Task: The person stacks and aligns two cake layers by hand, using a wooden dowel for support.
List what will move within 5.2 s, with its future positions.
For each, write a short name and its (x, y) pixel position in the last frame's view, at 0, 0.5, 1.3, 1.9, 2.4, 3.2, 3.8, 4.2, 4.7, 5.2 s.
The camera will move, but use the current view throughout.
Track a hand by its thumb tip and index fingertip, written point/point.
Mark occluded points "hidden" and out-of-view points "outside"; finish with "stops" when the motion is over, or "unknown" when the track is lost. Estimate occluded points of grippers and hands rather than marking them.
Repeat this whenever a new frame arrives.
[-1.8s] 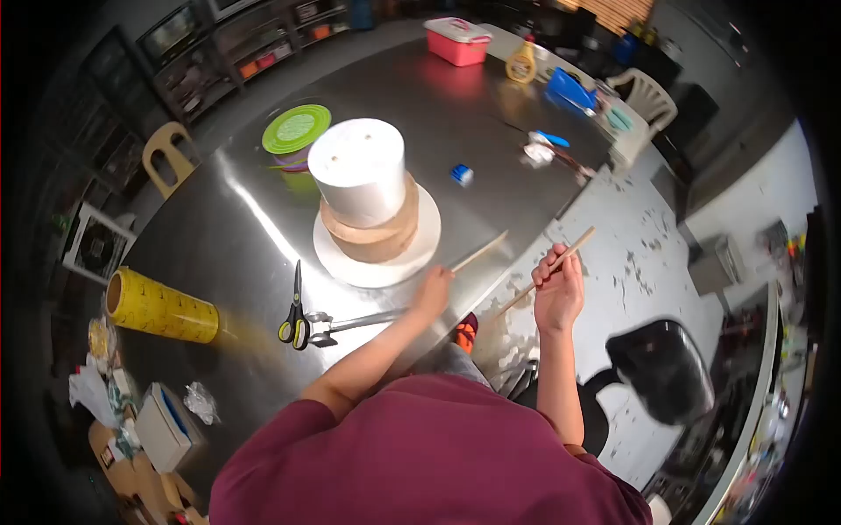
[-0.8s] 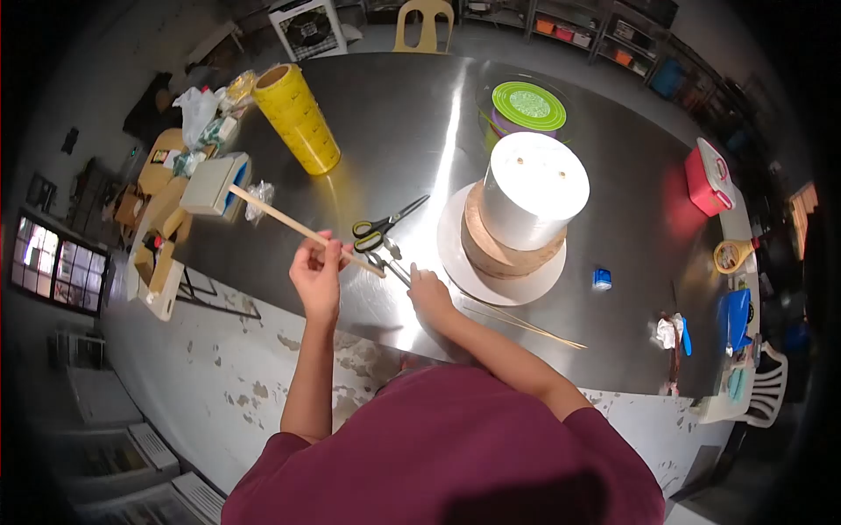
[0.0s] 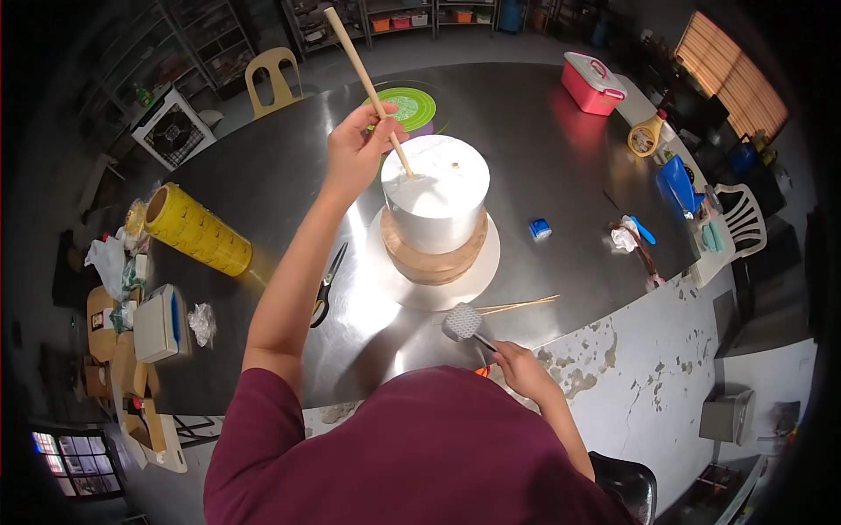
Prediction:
thick wooden dowel: (372, 94) (393, 87) (403, 88) (404, 94) (404, 88) (405, 90) (406, 92) stops
metal meat mallet: (484, 341) (540, 309) outside outside hidden hidden hidden outside outside outside
left hand: (392, 120)/(395, 111) (408, 117)/(408, 109) (409, 122)/(411, 116) (409, 122)/(411, 118) (409, 123)/(413, 119) (410, 127)/(412, 124) stops
right hand: (495, 357)/(492, 344) (552, 327)/(545, 320) outside outside outside outside outside outside outside outside

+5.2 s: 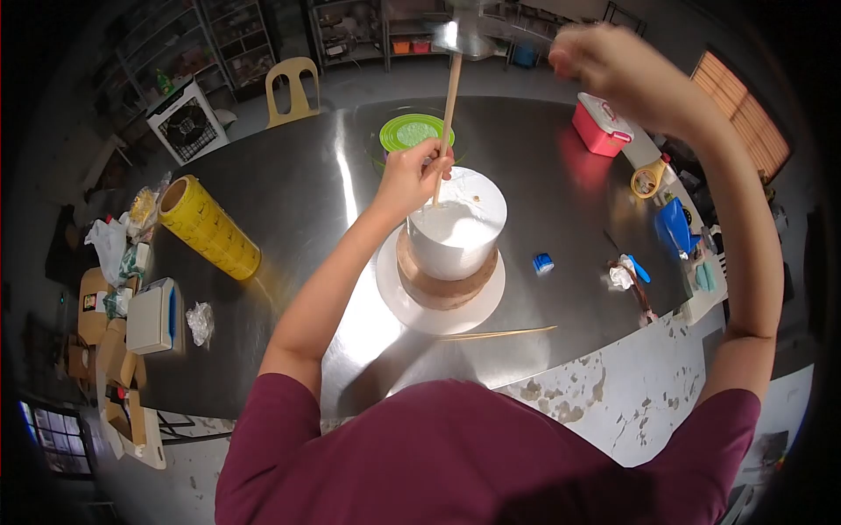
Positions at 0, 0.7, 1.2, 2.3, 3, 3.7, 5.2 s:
thick wooden dowel: (447, 129) (446, 124) (437, 121) (434, 119) (407, 109) (468, 116) (498, 118)
metal meat mallet: (510, 35) (603, 31) (627, 46) (630, 59) (637, 64) (648, 79) (632, 62)
left hand: (446, 160)/(448, 159) (447, 158)/(450, 154) (444, 155)/(445, 149) (447, 149)/(440, 142) (429, 123)/(417, 121) (483, 141)/(476, 135) (505, 147)/(493, 144)
right hand: (551, 47)/(572, 59) (609, 43)/(615, 72) (631, 57)/(631, 89) (636, 70)/(638, 100) (647, 81)/(640, 105) (660, 97)/(648, 116) (643, 78)/(644, 102)

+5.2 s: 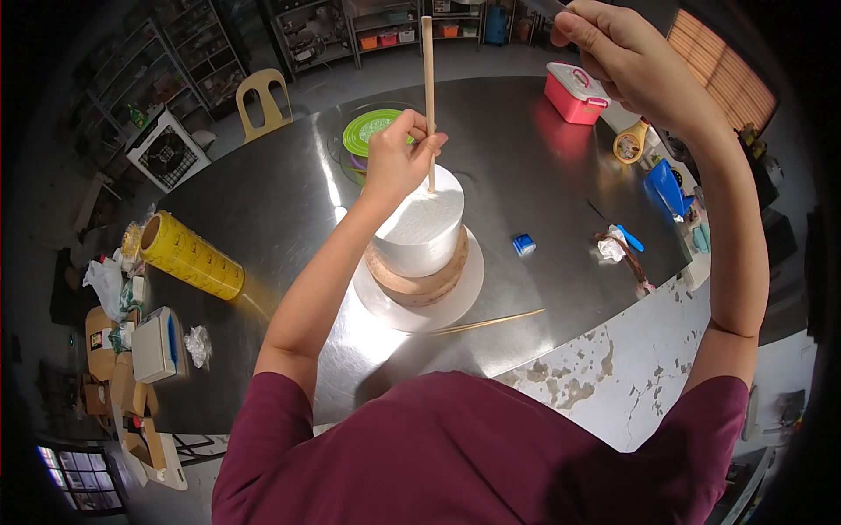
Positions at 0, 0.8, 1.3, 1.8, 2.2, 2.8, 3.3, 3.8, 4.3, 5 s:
thick wooden dowel: (430, 105) (434, 107) (433, 115) (430, 109) (431, 110) (429, 112) (431, 120) (426, 115) (426, 114) (378, 102)
metal meat mallet: (544, 7) (510, 6) (493, 7) hidden hidden hidden (483, 15) (490, 7) outside (583, 132)
left hand: (442, 135)/(430, 134) (438, 138)/(431, 136) (440, 141)/(429, 139) (439, 140)/(429, 139) (438, 144)/(426, 143) (435, 144)/(426, 143) (433, 146)/(425, 146) (432, 146)/(423, 145) (436, 145)/(425, 145) (392, 104)/(379, 107)
right hand: (561, 21)/(572, 51) outside (535, 32)/(565, 44) outside outside/(579, 16) outside (523, 34)/(558, 51) outside (522, 7)/(539, 33) (588, 161)/(582, 175)

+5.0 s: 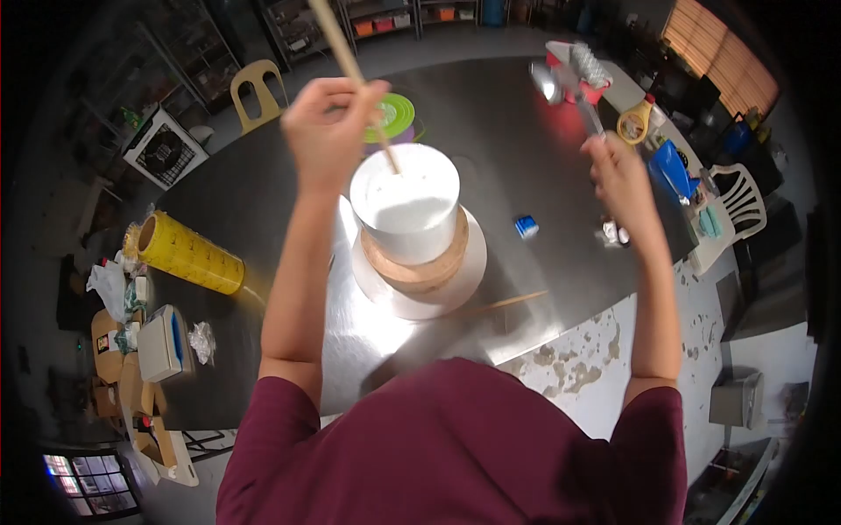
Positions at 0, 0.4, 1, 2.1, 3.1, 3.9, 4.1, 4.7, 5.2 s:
thick wooden dowel: (359, 85) (302, 294) (336, 305) (341, 338) stops
metal meat mallet: (585, 110) (575, 256) stops
pair of thin bamboo skewers: (489, 307) (489, 307) (476, 309) (512, 232) stops
white and brown two-tier cake on a round board: (411, 232) (411, 232) (411, 232) (411, 232) (404, 242) (415, 254) (424, 252) (465, 264) (457, 270)
left hand: (377, 87)/(364, 90) (316, 306)/(309, 312) (349, 317)/(337, 309) (352, 284)/(346, 269) (340, 269)/(342, 262) (337, 262)/(345, 258) (353, 261)/(362, 254) (404, 200)/(382, 155) (421, 220)/(399, 167)
right hand: (592, 141)/(586, 156) (573, 261)/(581, 262) (496, 308)/(495, 296) (524, 252)/(523, 243) (472, 247)/(472, 245) (490, 256)/(460, 253) (492, 257)/(460, 251) stops

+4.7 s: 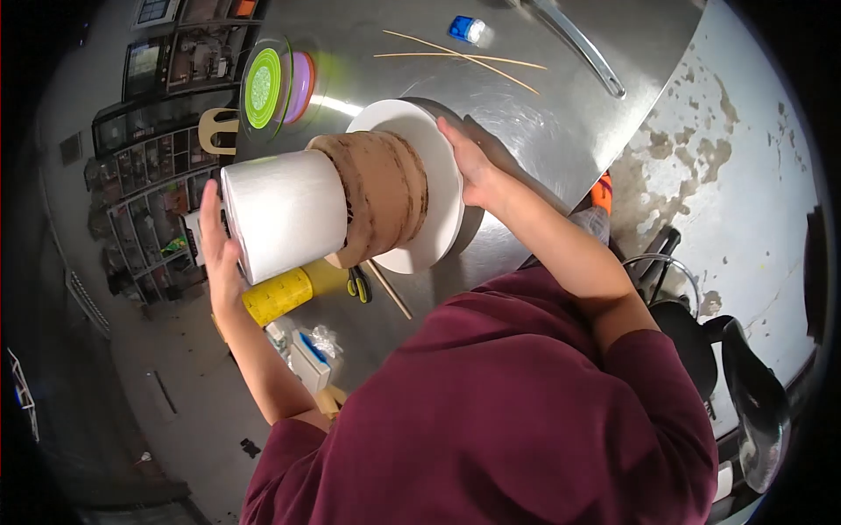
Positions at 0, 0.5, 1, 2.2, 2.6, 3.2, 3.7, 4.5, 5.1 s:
white and brown two-tier cake on a round board: (339, 203) (357, 199) (357, 198) (359, 201) (361, 205) (351, 203) (354, 202) (355, 201) (360, 197)
left hand: (216, 239)/(206, 195) (245, 230)/(227, 178) (248, 231)/(225, 182) (256, 218)/(235, 175) (262, 223)/(234, 174) (233, 228)/(231, 216) (241, 234)/(234, 212) (236, 230)/(221, 201) (279, 223)/(239, 183)

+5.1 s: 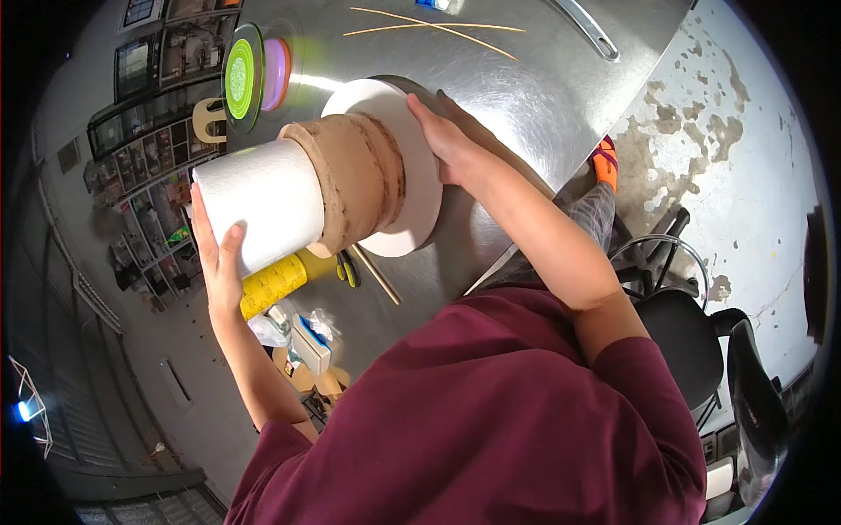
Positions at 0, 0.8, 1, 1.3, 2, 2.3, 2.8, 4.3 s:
white and brown two-tier cake on a round board: (318, 188) (311, 181) (311, 178) (307, 177) (303, 176) (304, 175) (307, 173) (367, 102)
left hand: (237, 224)/(202, 185) (206, 232)/(190, 190) (204, 227)/(191, 185) (185, 225)/(187, 181) (182, 226)/(191, 208) (185, 224)/(190, 203) (184, 203)/(186, 186) (343, 206)/(360, 196)
right hand: (410, 97)/(388, 124) (419, 92)/(383, 113) (422, 95)/(377, 112) (412, 102)/(373, 118) (405, 134)/(386, 142) (409, 127)/(385, 136) (406, 120)/(374, 129) (436, 84)/(444, 77)

